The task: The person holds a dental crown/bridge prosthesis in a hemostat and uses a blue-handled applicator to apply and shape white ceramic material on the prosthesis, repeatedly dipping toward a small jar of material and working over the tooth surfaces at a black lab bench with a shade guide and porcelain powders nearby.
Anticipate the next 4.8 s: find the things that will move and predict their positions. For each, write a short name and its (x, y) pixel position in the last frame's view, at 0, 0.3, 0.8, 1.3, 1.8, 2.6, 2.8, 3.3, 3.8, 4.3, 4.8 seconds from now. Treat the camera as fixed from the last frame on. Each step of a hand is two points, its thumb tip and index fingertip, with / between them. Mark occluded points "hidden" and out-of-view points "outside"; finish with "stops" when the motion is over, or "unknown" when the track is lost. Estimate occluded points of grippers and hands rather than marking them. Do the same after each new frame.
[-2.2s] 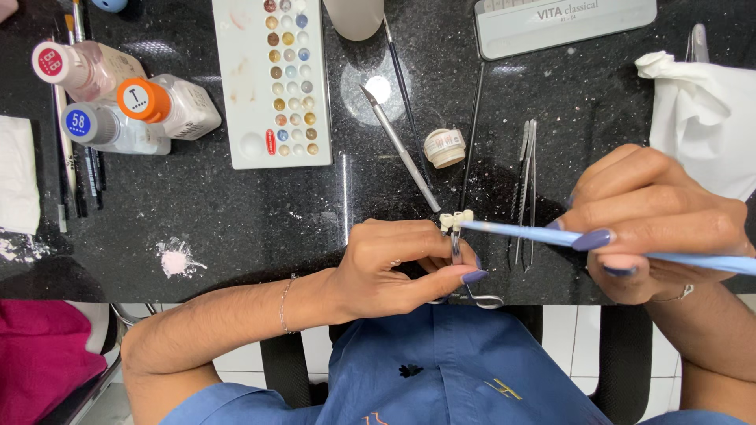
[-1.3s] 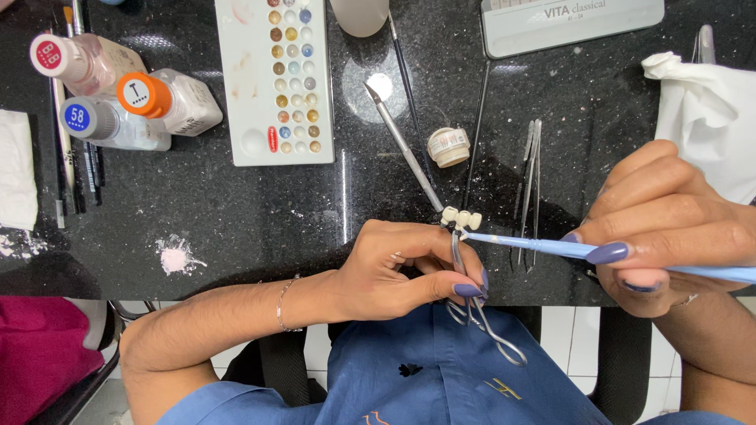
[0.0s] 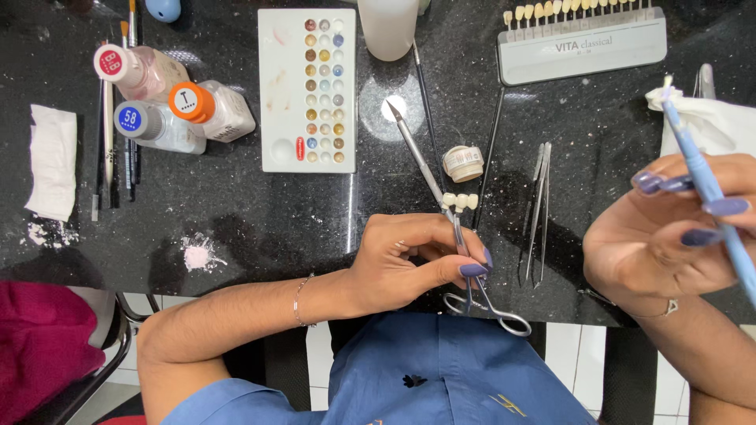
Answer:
steel hemostat: (467, 267) (447, 251) (445, 227) (453, 206) (446, 214) (461, 217) (464, 224) (470, 237) (478, 253) stops
white ceramic dental bridge: (461, 201) (440, 183) (430, 158) (443, 136) (436, 146) (456, 149) (469, 157) (472, 163) (477, 158) (469, 157) (469, 159)
blue-handled applicator: (713, 198) (623, 162) (630, 166) (632, 210) (581, 200) (657, 217) (676, 212) (667, 221) (658, 221) (635, 226) (633, 227)
left hand: (472, 266)/(478, 257) (449, 249)/(456, 239) (443, 222)/(453, 210) (456, 200)/(462, 193) (449, 207)/(455, 202) (467, 212)/(476, 205) (470, 220)/(480, 210) (476, 229)/(484, 221) (482, 227)/(485, 228) (481, 221)/(483, 224) (481, 220)/(483, 226)
right hand: (689, 235)/(707, 206) (600, 183)/(624, 147) (611, 173)/(627, 142) (572, 184)/(579, 176) (529, 179)/(529, 171) (590, 183)/(596, 175) (653, 216)/(663, 196) (652, 227)/(661, 207) (639, 231)/(672, 203) (605, 232)/(639, 209) (600, 233)/(635, 210)

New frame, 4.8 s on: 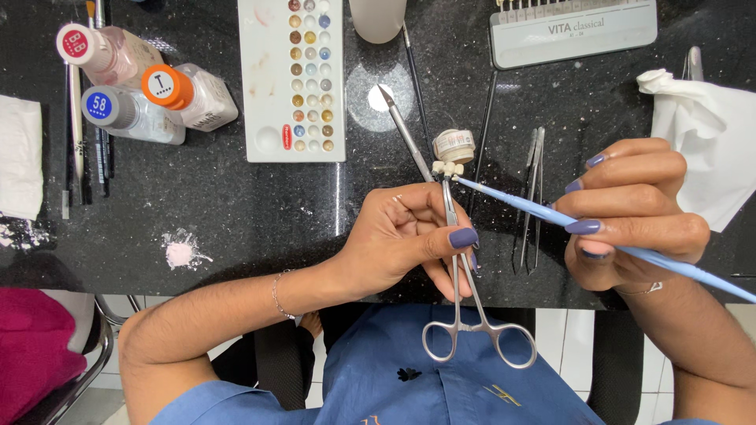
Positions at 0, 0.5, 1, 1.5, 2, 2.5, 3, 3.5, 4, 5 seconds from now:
white ceramic dental bridge: (448, 169) (450, 166) (457, 156) (466, 160) (467, 160) (466, 160) (478, 183) (486, 199) (480, 200) (481, 204)
blue-handled applicator: (610, 240) (610, 241) (613, 236) (612, 212) (611, 210) (612, 212) (642, 212) (641, 214) (636, 217) (630, 221)
left hand: (460, 232)/(463, 236) (458, 226)/(464, 233) (443, 210)/(465, 216) (445, 214)/(464, 227) (445, 215)/(463, 228) (444, 215)/(464, 229) (468, 255)/(480, 248) (475, 263)/(486, 254) stops
right hand: (577, 245)/(611, 222) (577, 250)/(613, 228) (601, 247)/(628, 230) (630, 225)/(640, 210) (631, 224)/(638, 205) (631, 227)/(637, 211) (689, 235)/(664, 216) (718, 241)/(677, 216) (701, 238)/(674, 218) (721, 245)/(682, 222)

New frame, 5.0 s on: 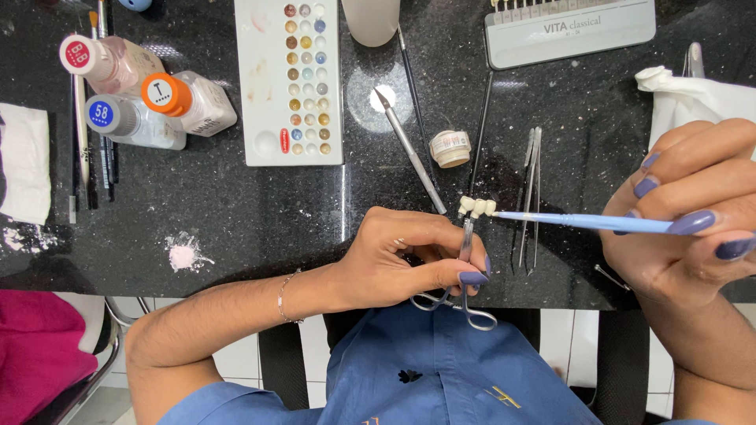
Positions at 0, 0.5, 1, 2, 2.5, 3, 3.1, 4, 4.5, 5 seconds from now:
steel hemostat: (463, 269) (462, 272) (460, 271) (444, 272) (440, 264) (434, 245) (438, 242) (458, 260) (464, 265) (464, 266)
white ceramic dental bridge: (477, 207) (477, 208) (472, 210) (442, 200) (437, 197) (432, 173) (436, 175) (470, 209) (480, 222) (481, 223)
blue-handled applicator: (632, 224) (643, 213) (726, 126) outside (582, 192) (569, 185) (602, 198) (655, 201) (640, 220) (638, 215)
left hand: (467, 271)/(477, 261) (467, 275)/(477, 265) (467, 275)/(475, 266) (452, 268)/(460, 258) (444, 263)/(449, 253) (441, 240)/(446, 233) (447, 241)/(450, 233) (464, 269)/(472, 252) (469, 278)/(477, 262) (468, 280)/(476, 263)
right hand: (727, 251)/(687, 226) (728, 239)/(677, 220) outside/(736, 152) outside (521, 193)/(539, 182) (511, 174)/(530, 171) (532, 178)/(551, 173) (663, 232)/(651, 198) (655, 230)/(650, 195) (646, 220)/(643, 193)

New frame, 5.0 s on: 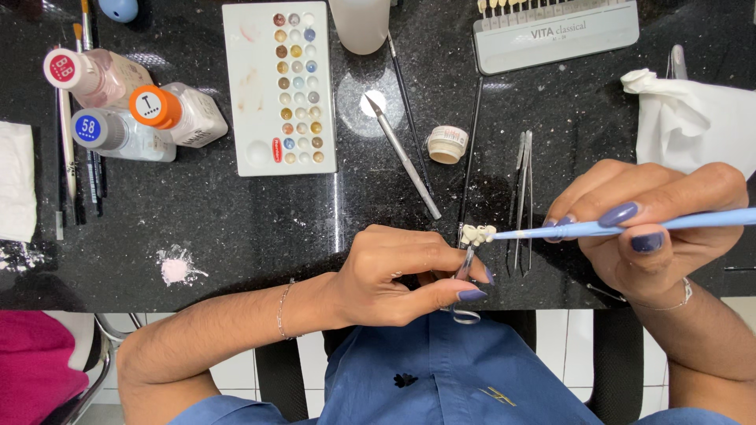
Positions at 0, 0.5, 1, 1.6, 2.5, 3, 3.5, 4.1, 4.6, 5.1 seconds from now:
steel hemostat: (463, 277) (462, 278) (462, 278) (460, 278) (448, 279) (442, 267) stops
white ceramic dental bridge: (478, 234) (475, 233) (476, 235) (474, 234) (452, 233) (439, 216) (441, 219) (454, 220) stops
blue-handled applicator: (632, 226) (631, 232) (633, 223) (629, 230) (648, 124) (630, 180) (574, 177) (615, 244) (612, 240) (614, 237)
left hand: (467, 291)/(474, 274) (466, 290)/(474, 274) (467, 291)/(475, 275) (467, 291)/(475, 275) (458, 286)/(463, 272) (451, 270)/(453, 257) (455, 273)/(457, 260) (457, 275)/(462, 260) (456, 275)/(456, 264) (456, 275)/(462, 263)
right hand: (640, 231)/(636, 204) (639, 239)/(635, 211) (648, 226)/(643, 199) (641, 240)/(634, 208) (615, 124)/(610, 96) (549, 182)/(541, 176) (510, 176)/(508, 171) (593, 254)/(591, 234) (588, 243)/(582, 227) (587, 249)/(587, 232)

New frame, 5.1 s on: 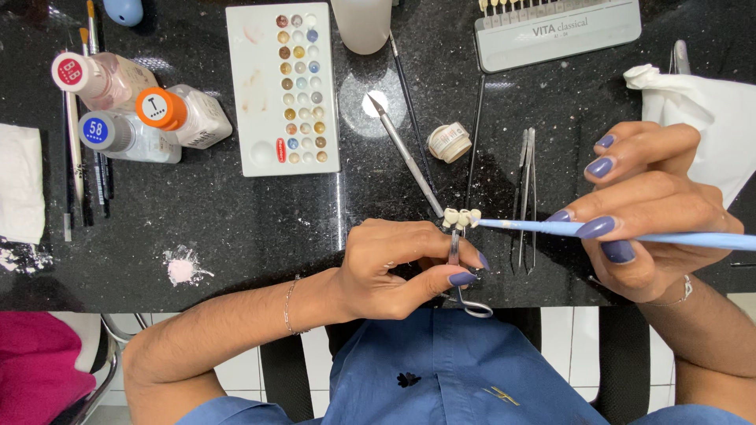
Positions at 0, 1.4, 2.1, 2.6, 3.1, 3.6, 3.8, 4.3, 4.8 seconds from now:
right hand: (596, 245)/(596, 229) (623, 231)/(621, 219) (605, 250)/(598, 236) (597, 252)/(591, 234) (597, 256)/(595, 238) (602, 242)/(599, 229) (603, 251)/(599, 234) (609, 250)/(605, 236) (599, 241)/(597, 227)

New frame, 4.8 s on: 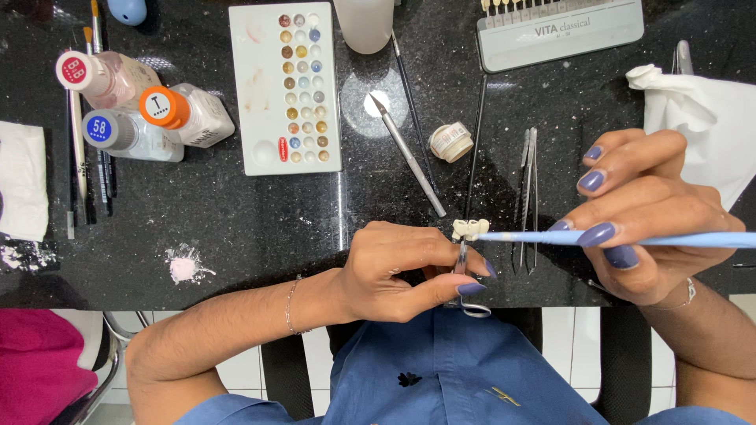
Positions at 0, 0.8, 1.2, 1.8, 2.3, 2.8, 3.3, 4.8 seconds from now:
steel hemostat: (461, 272) (461, 271) (461, 271) (461, 271) (468, 285) (466, 273) (466, 283) (483, 285)
white ceramic dental bridge: (470, 229) (471, 228) (472, 229) (472, 229) (484, 240) (453, 188) (458, 189) (501, 302)
blue-handled applicator: (626, 238) (625, 245) (628, 238) (625, 239) (639, 193) (622, 176) (590, 199) (671, 266)
left hand: (470, 283)/(476, 268) (468, 282)/(474, 267) (469, 284)/(475, 269) (468, 282)/(470, 269) (468, 279)/(488, 252) (459, 236)/(484, 249) (458, 240)/(486, 254) (463, 284)/(495, 274)
right hand: (602, 241)/(600, 228) (606, 253)/(600, 238) (609, 244)/(602, 230) (600, 240)/(599, 231) (622, 194)/(623, 179) (565, 161)/(565, 159) (524, 184)/(522, 176) (695, 268)/(670, 268)

